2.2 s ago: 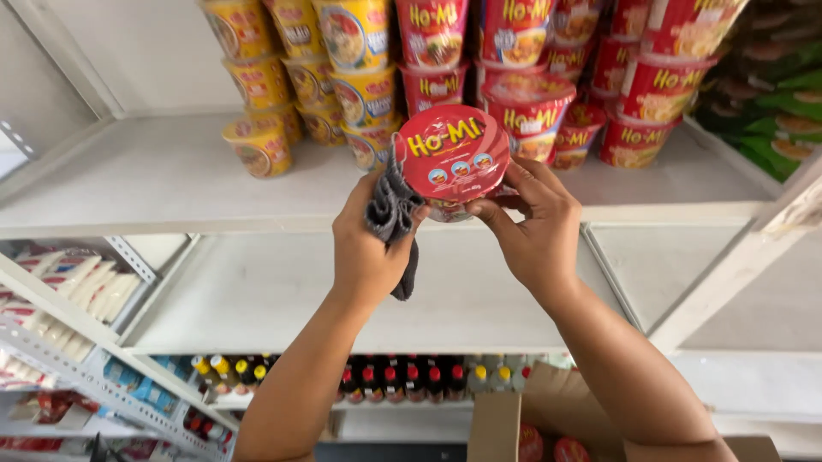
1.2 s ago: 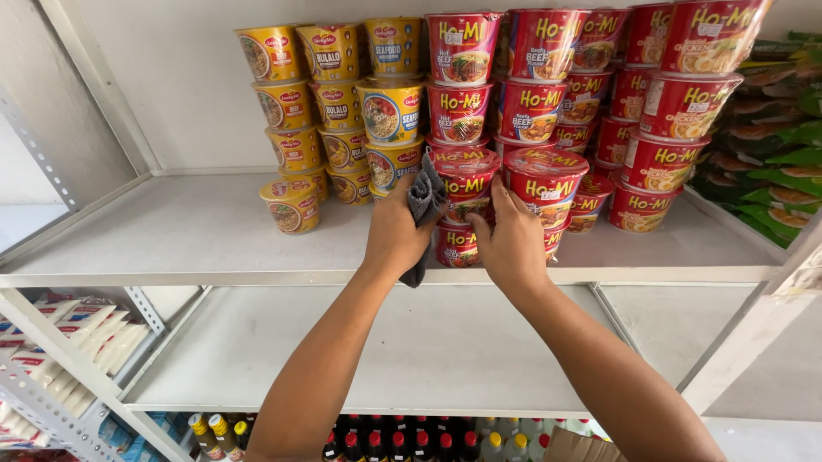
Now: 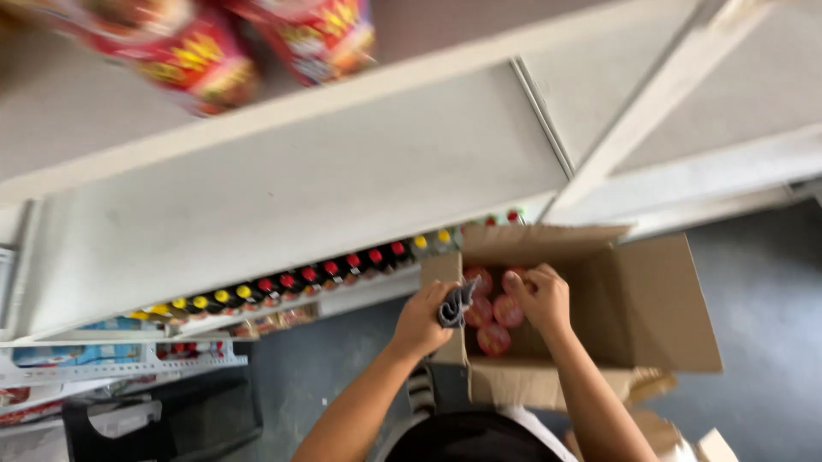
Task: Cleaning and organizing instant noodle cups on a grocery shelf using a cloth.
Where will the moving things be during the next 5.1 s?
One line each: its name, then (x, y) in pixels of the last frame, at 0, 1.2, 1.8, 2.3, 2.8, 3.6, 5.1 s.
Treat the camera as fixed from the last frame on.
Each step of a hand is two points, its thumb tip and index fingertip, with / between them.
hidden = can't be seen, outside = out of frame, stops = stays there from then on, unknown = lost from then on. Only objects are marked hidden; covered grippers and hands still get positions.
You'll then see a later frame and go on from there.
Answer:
dark gray cloth: (455, 305) (466, 295) (467, 301) (544, 289) (468, 309) (473, 321) (568, 322)
red Ho-Mi chicken noodle cup: hidden (494, 251) (521, 255) (546, 274) (531, 320) (515, 285) (546, 286)
left hand: (462, 309)/(458, 288) (470, 302)/(468, 287) (473, 304)/(472, 287) (559, 312)/(542, 274) (482, 278)/(495, 271) (472, 271)/(495, 267) (569, 323)/(557, 285)
right hand: (509, 276)/(522, 282) (480, 265)/(509, 244) (522, 266)/(541, 243) (549, 294)/(531, 262) (554, 340)/(524, 282) (548, 258)/(506, 241) (537, 307)/(551, 244)

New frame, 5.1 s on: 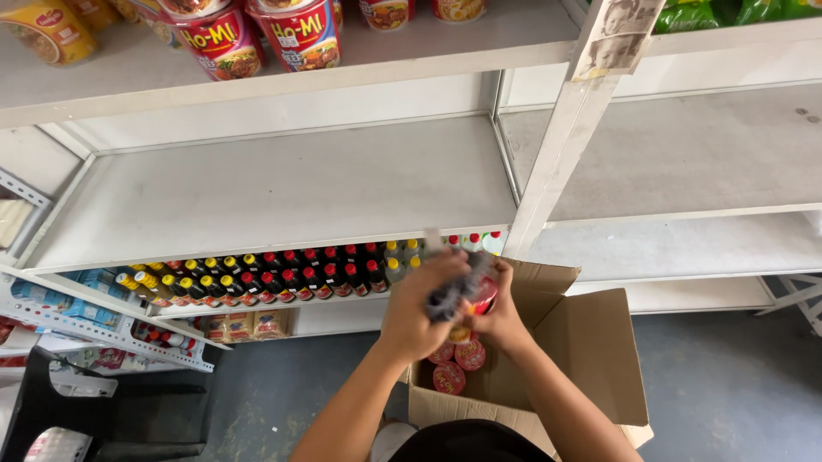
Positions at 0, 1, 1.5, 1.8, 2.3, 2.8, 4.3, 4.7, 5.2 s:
dark gray cloth: (456, 287) (427, 306) (417, 302) (412, 287) (396, 254) (369, 237) (346, 228) (329, 230) (340, 229)
red Ho-Mi chicken noodle cup: (478, 298) (471, 288) (459, 286) (444, 259) (433, 178) (472, 4) outside stops
stack of two red Ho-Mi beef noodle cups: (298, 30) (298, 30) (298, 30) (298, 30) (298, 30) (298, 30) (298, 30) outside outside
left hand: (456, 288)/(452, 257) (446, 294)/(447, 283) (440, 297)/(438, 283) (438, 287)/(422, 258) (410, 244)/(401, 232) (381, 231)/(374, 220) (356, 224)/(351, 215) (337, 225)/(336, 217) (347, 225)/(347, 214)
right hand: (464, 311)/(489, 265) (478, 303)/(495, 244) (480, 295)/(473, 249) (461, 272)/(477, 228) (432, 217)/(485, 159) (482, 28)/outside (334, 85)/outside (305, 56)/outside (350, 2)/outside

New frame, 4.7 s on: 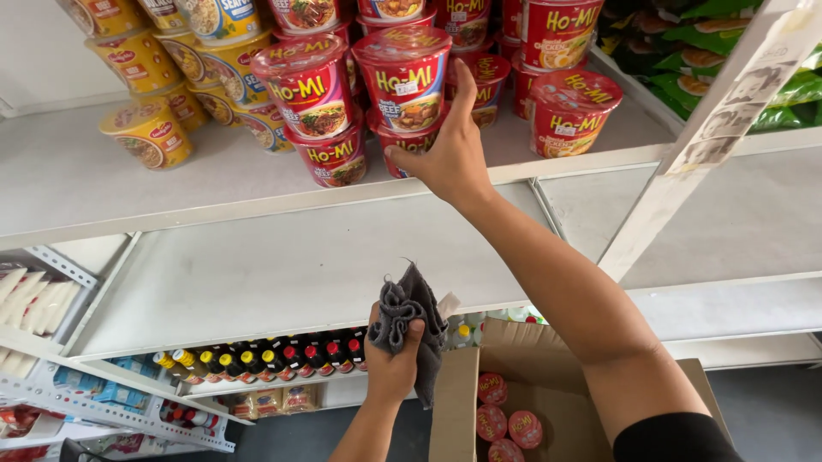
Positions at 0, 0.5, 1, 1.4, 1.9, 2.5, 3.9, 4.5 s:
dark gray cloth: (407, 323) (416, 321) (415, 322) (414, 321) (411, 321) (408, 318) (498, 384) (492, 398)
stack of two red Ho-Mi beef noodle cups: (406, 100) (467, 50) (488, 18) (488, 8) (482, 4) (486, 2) hidden hidden
red Ho-Mi chicken noodle cup: (525, 429) (525, 429) (525, 429) (525, 429) (525, 429) (525, 429) (525, 429) (510, 403)
left hand: (419, 321)/(410, 306) (427, 319)/(419, 301) (427, 318)/(421, 308) (424, 317)/(418, 307) (421, 315)/(416, 307) (417, 313)/(412, 308) (509, 392)/(498, 369) (492, 403)/(490, 386)
right hand: (387, 153)/(463, 59) (438, 104)/(529, 9) (462, 51)/outside (459, 58)/outside (483, 70)/(527, 5) (452, 61)/outside (556, 399)/(566, 387) (514, 420)/(506, 401)

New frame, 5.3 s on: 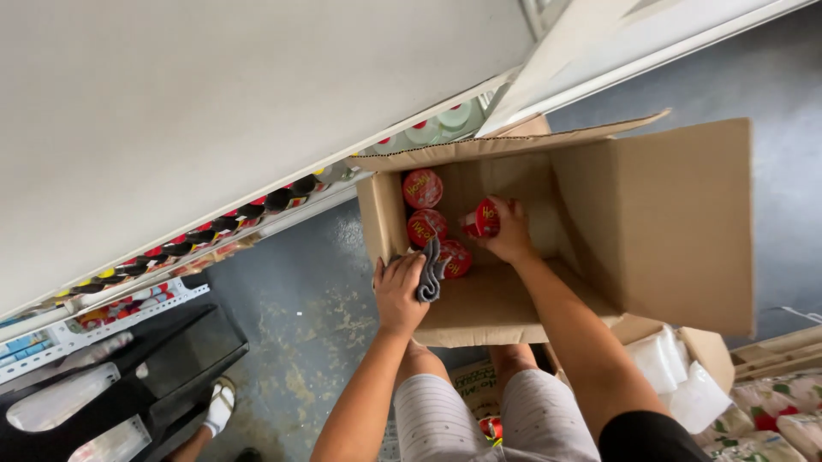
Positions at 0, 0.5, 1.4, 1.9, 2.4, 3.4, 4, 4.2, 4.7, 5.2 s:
dark gray cloth: (429, 271) (522, 357) (479, 392) (416, 457) (451, 393) (448, 395) (443, 402) (372, 393) outside (513, 435)
red Ho-Mi chicken noodle cup: (482, 219) (499, 262) (530, 363) (487, 428) (480, 338) (524, 405) (547, 385) (533, 388) (531, 349) (549, 387)
left hand: (430, 275)/(424, 254) (529, 366)/(503, 323) (514, 395)/(476, 325) (466, 444)/(477, 347) (403, 342)/(462, 325) (415, 380)/(460, 338) (430, 381)/(450, 336) (396, 405)/(389, 354) outside/(570, 447) outside/(499, 400)
right hand: (482, 242)/(491, 198) (517, 296)/(508, 246) (538, 384)/(520, 309) outside/(500, 409) (505, 389)/(541, 313) (529, 438)/(570, 356) (497, 450)/(676, 324) (495, 427)/(683, 333) (489, 393)/(608, 334) (498, 409)/(675, 368)

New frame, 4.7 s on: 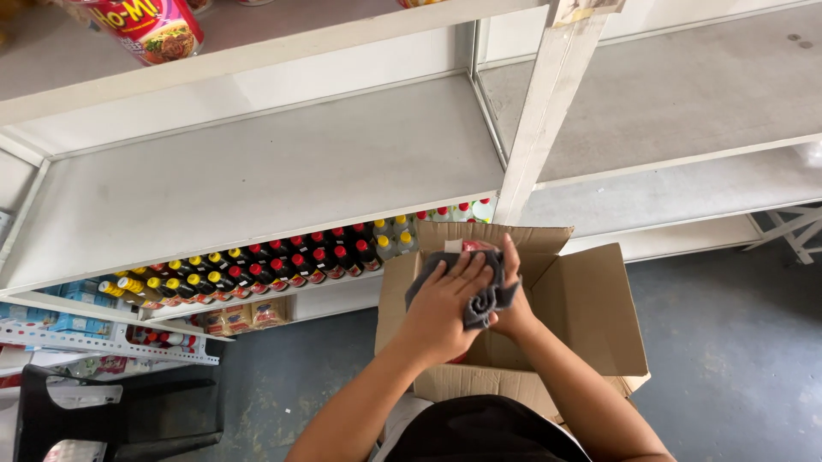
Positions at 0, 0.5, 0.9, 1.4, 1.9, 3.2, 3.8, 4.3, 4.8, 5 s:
dark gray cloth: (475, 287) (463, 279) (477, 291) (452, 287) (419, 272) (353, 205) (334, 13) outside outside outside
red Ho-Mi chicken noodle cup: (478, 259) (484, 269) (481, 262) (483, 274) (471, 257) (394, 169) outside outside outside outside
left hand: (492, 315)/(486, 269) (471, 298)/(459, 260) (491, 319)/(490, 270) (454, 301)/(454, 265) (426, 264)/(420, 252) (384, 204)/(371, 183) (362, 23)/outside outside outside outside
right hand: (456, 301)/(507, 236) (460, 302)/(526, 235) (460, 304)/(508, 235) (468, 311)/(526, 226) (487, 253)/(502, 214) (399, 222)/(434, 134) (386, 54)/outside outside outside (467, 1)/outside

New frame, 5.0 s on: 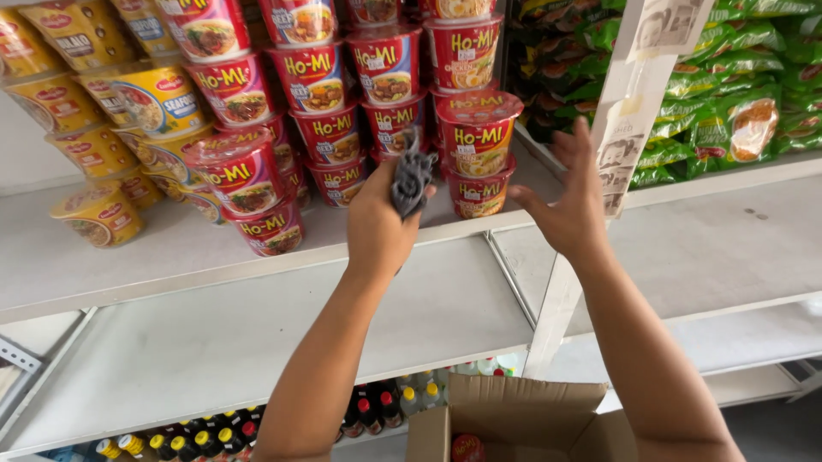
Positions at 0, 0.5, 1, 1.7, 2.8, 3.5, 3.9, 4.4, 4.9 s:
dark gray cloth: (411, 182) (453, 389) outside outside (447, 423) (419, 440) (392, 450) (400, 428) (392, 423)
red Ho-Mi beef noodle cup: outside outside outside outside (485, 454) (441, 450) outside (437, 434) (422, 408)
left hand: (428, 192)/(414, 162) (470, 398)/(457, 373) outside/(460, 454) outside/(460, 452) (457, 431)/(446, 412) outside/(417, 417) (405, 435)/(417, 429) (411, 440)/(407, 411) (402, 434)/(388, 396)
right hand: (504, 200)/(580, 121) (548, 382)/(552, 391) outside outside (497, 455)/(499, 433) (439, 439)/(443, 419) outside/(423, 421) (445, 424)/(445, 405) (424, 423)/(450, 387)

